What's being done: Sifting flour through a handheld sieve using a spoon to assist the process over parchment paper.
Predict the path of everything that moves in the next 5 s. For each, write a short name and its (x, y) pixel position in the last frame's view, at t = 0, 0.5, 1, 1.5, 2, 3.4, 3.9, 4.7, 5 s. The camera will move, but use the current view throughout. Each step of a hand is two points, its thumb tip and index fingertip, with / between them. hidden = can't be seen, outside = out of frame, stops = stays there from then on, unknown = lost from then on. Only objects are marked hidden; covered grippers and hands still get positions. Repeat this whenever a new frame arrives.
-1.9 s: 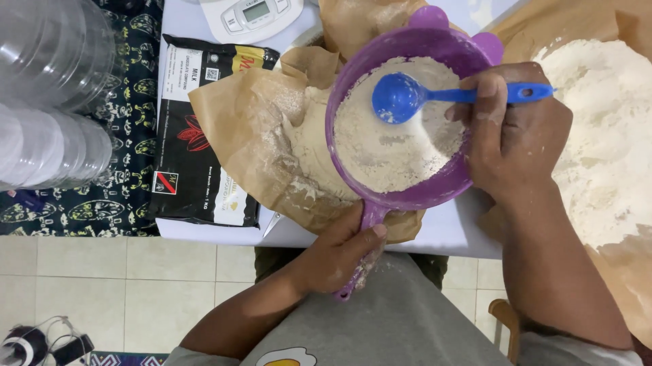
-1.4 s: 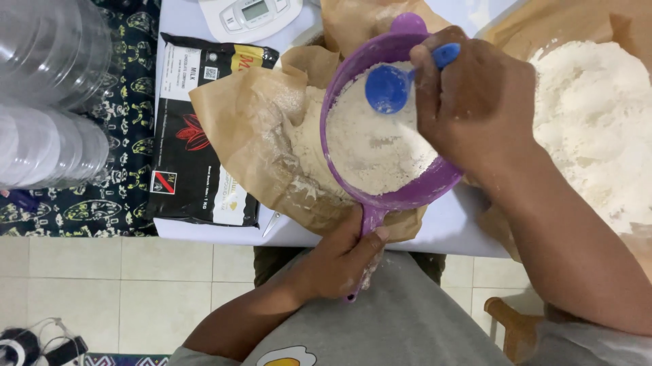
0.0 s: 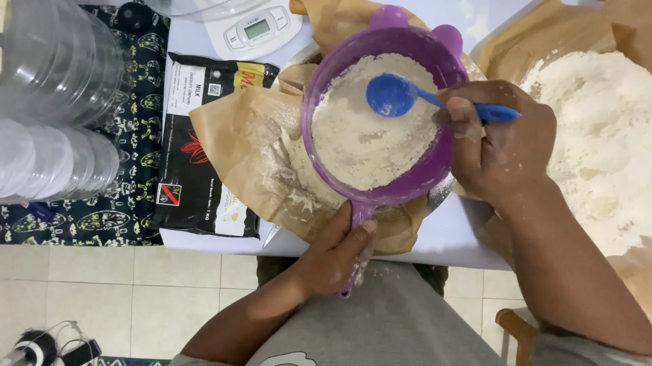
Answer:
purple handheld sieve: (385, 118) (379, 120) (383, 124) (403, 130) (403, 133) (390, 124) (394, 120) (381, 120) (385, 125)
blue plastic spoon: (430, 99) (413, 127) (408, 138) (413, 135) (413, 123) (426, 150) (444, 158) (427, 152) (434, 147)
left hand: (372, 221)/(374, 231) (365, 220)/(373, 221) (367, 224)/(377, 222) (379, 224)/(392, 218) (382, 230)/(374, 243) (366, 227)/(368, 234) (368, 226)/(352, 242) (364, 227)/(358, 244) (364, 226)/(362, 242)
right hand: (464, 101)/(443, 105) (439, 136)/(425, 147) (435, 147)/(423, 156) (443, 133)/(423, 134) (432, 116)/(425, 130) (459, 159)/(446, 160) (483, 159)/(469, 165) (458, 167)/(444, 178) (469, 168)/(457, 158)

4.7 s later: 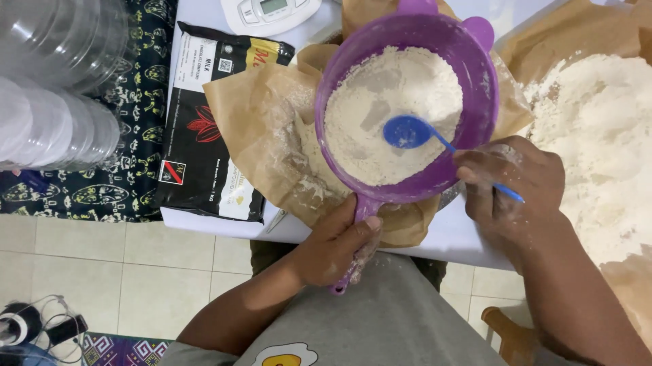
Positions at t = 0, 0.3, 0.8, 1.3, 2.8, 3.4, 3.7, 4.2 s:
blue plastic spoon: (448, 146) (459, 142) (452, 171) (447, 161) (414, 159) (407, 124) (431, 129) (476, 83)
left hand: (377, 219)/(370, 236) (376, 218)/(372, 234) (377, 216)/(368, 238) (376, 223)/(362, 243) (371, 226)/(386, 228) (373, 216)/(363, 230) (370, 210)/(360, 231) (371, 212)/(365, 231)
right hand: (480, 164)/(463, 174) (493, 166)/(483, 155) (491, 190)/(469, 193) (477, 174)/(462, 183) (428, 180)/(422, 174) (429, 131)/(437, 139) (465, 132)/(450, 128) (511, 101)/(480, 105)

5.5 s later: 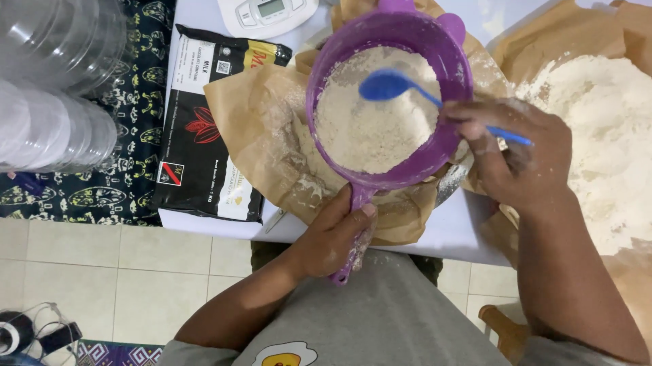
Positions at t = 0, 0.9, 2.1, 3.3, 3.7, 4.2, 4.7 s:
purple handheld sieve: (387, 102) (407, 86) (405, 102) (408, 111) (419, 116) (421, 109) (408, 116)
blue plastic spoon: (435, 101) (456, 99) (493, 95) (473, 128) (445, 100) (485, 86) (484, 102)
left hand: (370, 204)/(384, 197) (372, 195)/(388, 162) (377, 207)/(395, 184) (375, 204)/(393, 189) (379, 210)/(387, 214) (375, 209)/(392, 177) (366, 204)/(361, 218)
right hand: (467, 126)/(454, 118) (492, 128)/(468, 131) (552, 72)/(502, 87) (503, 99)/(483, 126) (477, 84)/(458, 89) (513, 123)/(497, 107) (505, 131)/(500, 113)

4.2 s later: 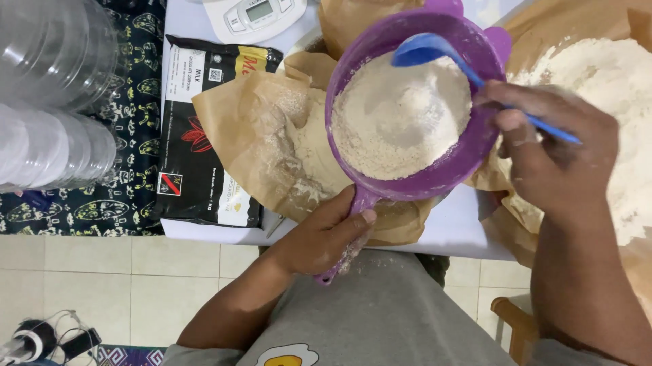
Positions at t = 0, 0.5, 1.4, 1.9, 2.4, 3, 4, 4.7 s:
purple handheld sieve: (414, 108) (401, 115) (409, 108) (432, 103) (391, 86) (379, 80) (363, 90) (384, 96)
blue plastic spoon: (477, 81) (479, 97) (474, 94) (419, 124) (516, 97) (468, 90) (399, 134) (402, 107)
left hand: (371, 211)/(389, 177) (363, 206)/(359, 220) (370, 214)/(372, 220) (380, 227)/(377, 227) (373, 210)/(368, 215) (365, 210)/(355, 219) (380, 203)/(372, 208) (373, 197)/(382, 193)
right hand: (507, 118)/(491, 101) (501, 126)/(495, 107) (499, 139)/(476, 110) (435, 158)/(421, 141) (538, 146)/(534, 108) (477, 122)/(465, 100) (415, 114)/(388, 130) (447, 78)/(419, 94)

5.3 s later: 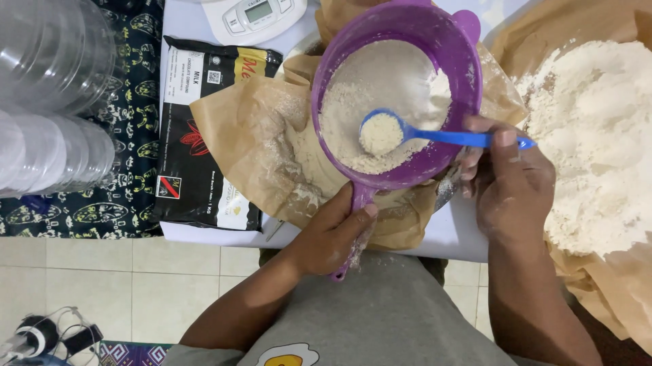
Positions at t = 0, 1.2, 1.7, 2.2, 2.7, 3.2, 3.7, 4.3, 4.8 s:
purple handheld sieve: (395, 99) (378, 88) (370, 96) (392, 110) (396, 134) (403, 137) (407, 120) (410, 114) (412, 114)
blue plastic spoon: (438, 136) (415, 147) (395, 133) (438, 111) (454, 116) (466, 128) (471, 127) (492, 125) (470, 148)
left hand: (371, 206)/(374, 212) (377, 197)/(371, 205) (367, 215)/(374, 212) (375, 212)/(377, 223) (374, 232)/(367, 250) (371, 231)/(363, 252) (369, 221)/(375, 231) (371, 217)/(391, 188) (371, 216)/(389, 182)
right hand: (507, 128)/(467, 123) (449, 149)/(423, 146) (442, 116)/(415, 123) (501, 89)/(472, 101) (520, 101)/(489, 106) (527, 129)/(489, 132) (514, 177)/(489, 148) (567, 143)/(532, 135) (524, 180)/(491, 166)

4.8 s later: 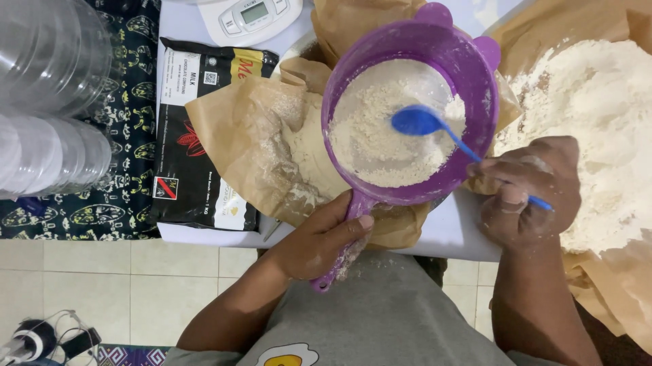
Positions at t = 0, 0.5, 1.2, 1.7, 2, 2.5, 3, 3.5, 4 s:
blue plastic spoon: (465, 147) (482, 146) (454, 175) (454, 164) (466, 156) (417, 174) (429, 175) (429, 182) (447, 165)
left hand: (368, 217)/(385, 182) (368, 217)/(387, 182) (364, 217)/(385, 194) (366, 222)/(364, 234) (364, 217)/(385, 197) (372, 220)/(392, 192) (372, 223)/(379, 228) (375, 227)/(380, 230) (374, 222)/(379, 223)
right hand: (519, 179)/(487, 166) (534, 181)/(503, 168) (497, 203)/(471, 192) (492, 188)/(472, 188) (504, 178)/(483, 190) (430, 204)/(424, 194) (478, 199)/(444, 193) (487, 209)/(450, 198) (501, 170)/(472, 169)

